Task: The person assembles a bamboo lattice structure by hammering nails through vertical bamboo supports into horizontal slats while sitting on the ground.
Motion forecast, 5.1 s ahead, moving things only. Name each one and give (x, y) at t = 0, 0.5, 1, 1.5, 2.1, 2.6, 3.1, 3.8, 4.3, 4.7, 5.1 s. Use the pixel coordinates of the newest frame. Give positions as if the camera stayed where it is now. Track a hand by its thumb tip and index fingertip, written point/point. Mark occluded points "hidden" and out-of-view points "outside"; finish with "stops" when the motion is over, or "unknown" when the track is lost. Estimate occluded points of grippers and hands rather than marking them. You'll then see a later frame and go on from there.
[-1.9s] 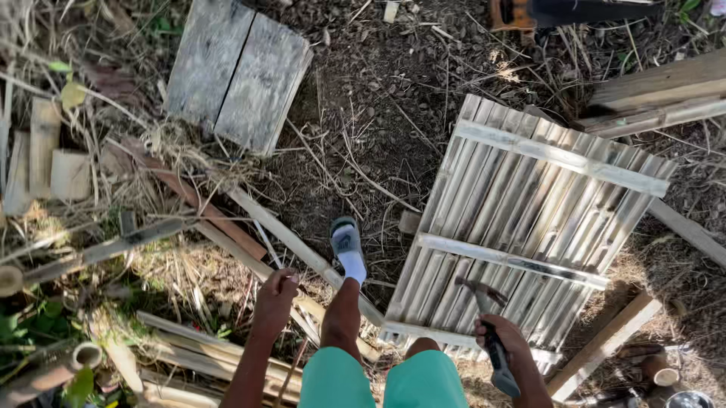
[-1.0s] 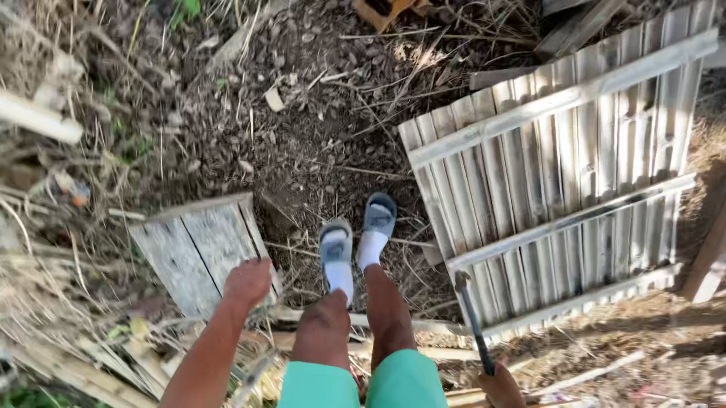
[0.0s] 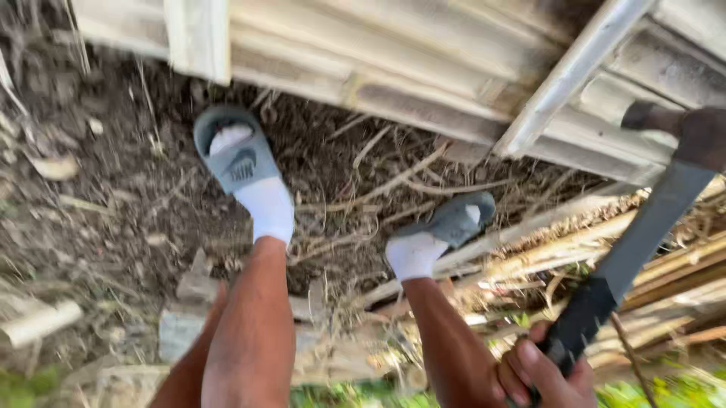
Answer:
claw hammer with grey and black handle: (635, 244) (650, 304) outside outside hidden outside (443, 385) (465, 355) (458, 360) (453, 338) (446, 338)
bamboo slat panel: (476, 57) (476, 57) (476, 57) (476, 57) (476, 57) (476, 57) (476, 57) (533, 45) (523, 30) (532, 9) outside
left hand: (264, 206)/(260, 190) (312, 206)/(308, 196) (319, 204)/(313, 197) (248, 262)/(241, 253) (155, 310)/(148, 292) (317, 288)/(311, 263) (392, 206)/(463, 200) (346, 215)/(443, 245) (361, 194)/(440, 198) (376, 189)/(450, 195) (375, 168)/(467, 187)
right hand: (531, 344)/(535, 331) (513, 386)/(526, 371) unknown

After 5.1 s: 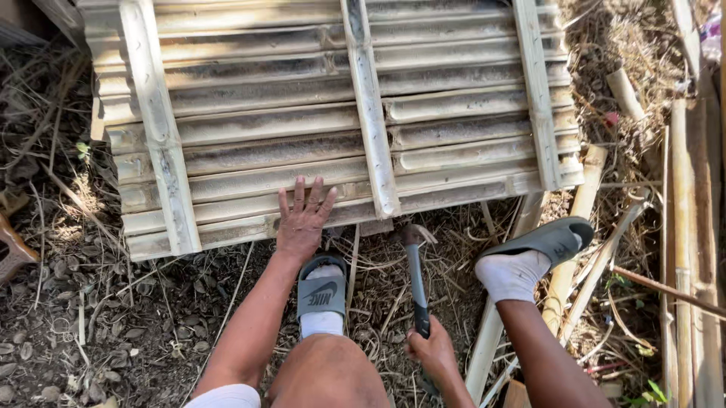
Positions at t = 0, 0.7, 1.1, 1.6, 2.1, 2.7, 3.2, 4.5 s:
claw hammer with grey and black handle: (416, 283) (453, 251) (422, 234) (406, 241) (397, 245) (395, 231) (422, 220) (424, 258)
left hand: (301, 210)/(337, 189) (303, 225)/(335, 194) (297, 222)/(336, 192) (301, 222)/(332, 190) (339, 231)/(330, 192) (341, 231)/(333, 192) (342, 231)/(333, 193) (343, 211)/(324, 177)
right hand: (406, 330)/(414, 327) (440, 299)/(446, 301) (415, 279)/(420, 282) (405, 284)/(409, 283) (396, 282)/(404, 288) (409, 265)/(425, 270) (425, 257)/(433, 269) (409, 282)/(415, 291)

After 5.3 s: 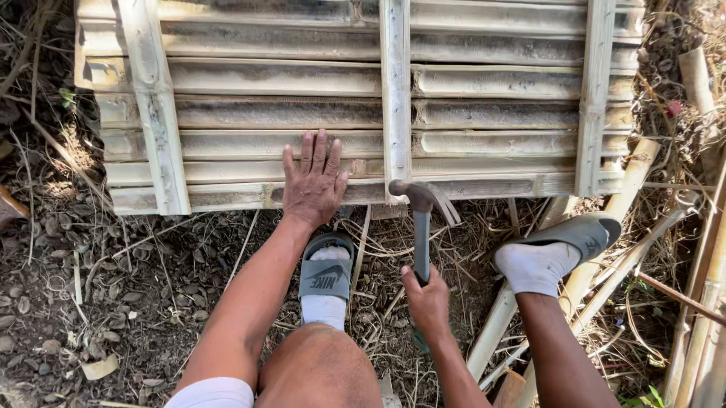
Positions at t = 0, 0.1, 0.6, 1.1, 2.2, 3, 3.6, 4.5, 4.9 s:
claw hammer with grey and black handle: (421, 240) (434, 229) (427, 253) (425, 241) (426, 217) (418, 210) (457, 179) (434, 192) (424, 191)
right hand: (415, 266)/(418, 273) (419, 263)/(422, 271) (410, 269)/(418, 284) (410, 272)/(412, 280) (426, 248)/(426, 258) (424, 246)/(421, 248) (459, 219)/(464, 220) (437, 225)/(446, 220) (430, 226)/(433, 222)

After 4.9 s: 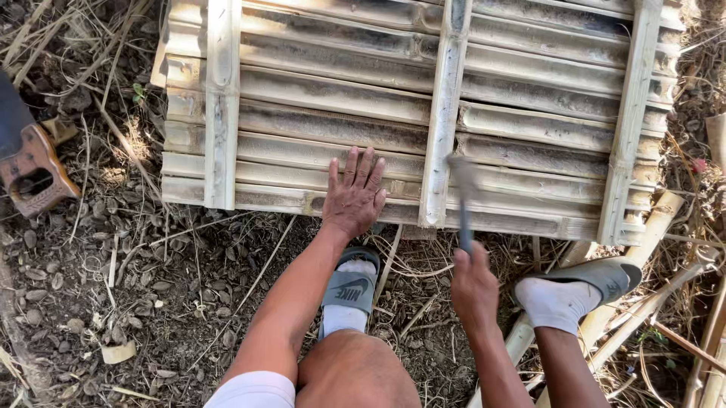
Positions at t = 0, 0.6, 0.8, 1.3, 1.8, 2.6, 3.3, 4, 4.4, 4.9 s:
claw hammer with grey and black handle: (465, 215) (438, 231) (428, 243) (452, 249) (560, 310) (480, 249) (594, 203) (471, 212) (516, 207) (580, 199)
left hand: (382, 192)/(380, 158) (387, 203)/(379, 162) (392, 229)/(379, 170) (363, 210)/(381, 169) (360, 195)/(397, 181) (398, 202)/(386, 158) (392, 198)/(371, 152) (387, 199)/(367, 154) (391, 199)/(371, 153) (393, 198)/(376, 152)
right hand: (469, 252)/(469, 247) (442, 263)/(439, 263) (432, 274)/(428, 275) (447, 277)/(446, 283) (497, 320)/(490, 321) (473, 282)/(467, 289) (534, 224)/(523, 230) (467, 232)/(463, 242) (491, 226)/(478, 240) (511, 224)/(500, 231)

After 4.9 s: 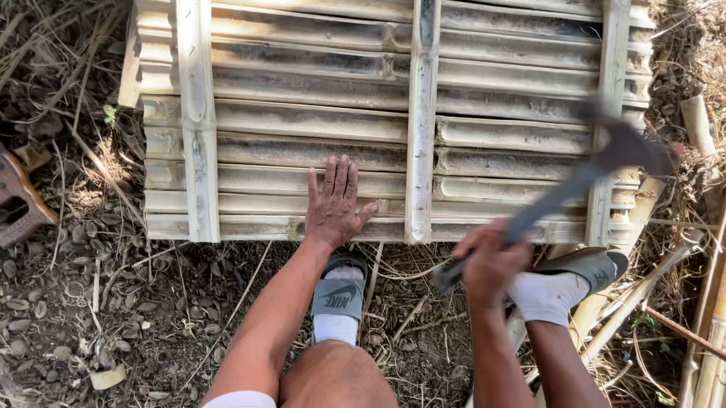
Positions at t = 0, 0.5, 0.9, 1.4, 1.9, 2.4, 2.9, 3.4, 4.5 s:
claw hammer with grey and black handle: (550, 198) (462, 165) (459, 133) (463, 125) (479, 130) (459, 208) (479, 279) (507, 320) (538, 276)
bamboo slat panel: (399, 96) (399, 96) (399, 96) (399, 96) (399, 96) (399, 96) (399, 96) (403, 122) (423, 97)
left hand: (375, 210)/(353, 167) (375, 209)/(351, 168) (376, 210)/(352, 169) (375, 207)/(350, 164) (378, 208)/(352, 166) (379, 208)/(356, 165) (339, 270)/(342, 266) (284, 236)/(296, 230) (314, 218)/(327, 218)
right hand: (486, 227)/(478, 235) (466, 205)/(481, 201) (475, 181)/(493, 181) (472, 179)/(490, 173) (476, 179)/(492, 180) (447, 257)/(458, 257) (457, 322)/(463, 323) (461, 347)/(464, 354) (500, 302)/(507, 309)

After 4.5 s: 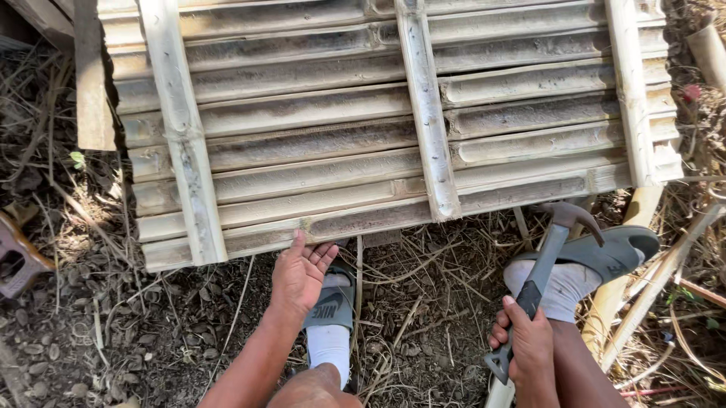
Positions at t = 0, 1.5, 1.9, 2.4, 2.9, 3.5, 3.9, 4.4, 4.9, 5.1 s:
claw hammer with grey and black handle: (542, 266) (537, 394) (502, 109) (456, 107) (460, 116) (473, 103) (454, 108) (466, 130) (480, 129) (483, 110)
bamboo slat panel: (391, 96) (342, 112) (376, 96) stops
left hand: (299, 232)/(314, 231) (281, 299)/(285, 301) (424, 191)/(376, 142) (420, 173)/(382, 138) (426, 168)/(389, 132) (431, 167)/(395, 126) stops
right hand: (505, 299)/(514, 306) outside (503, 182)/(504, 186) (474, 161)/(477, 168) (475, 156)/(484, 161) (490, 152)/(503, 151) (497, 144)/(514, 132) (505, 159)/(521, 158) (507, 167)/(525, 158) (515, 160)/(534, 151)

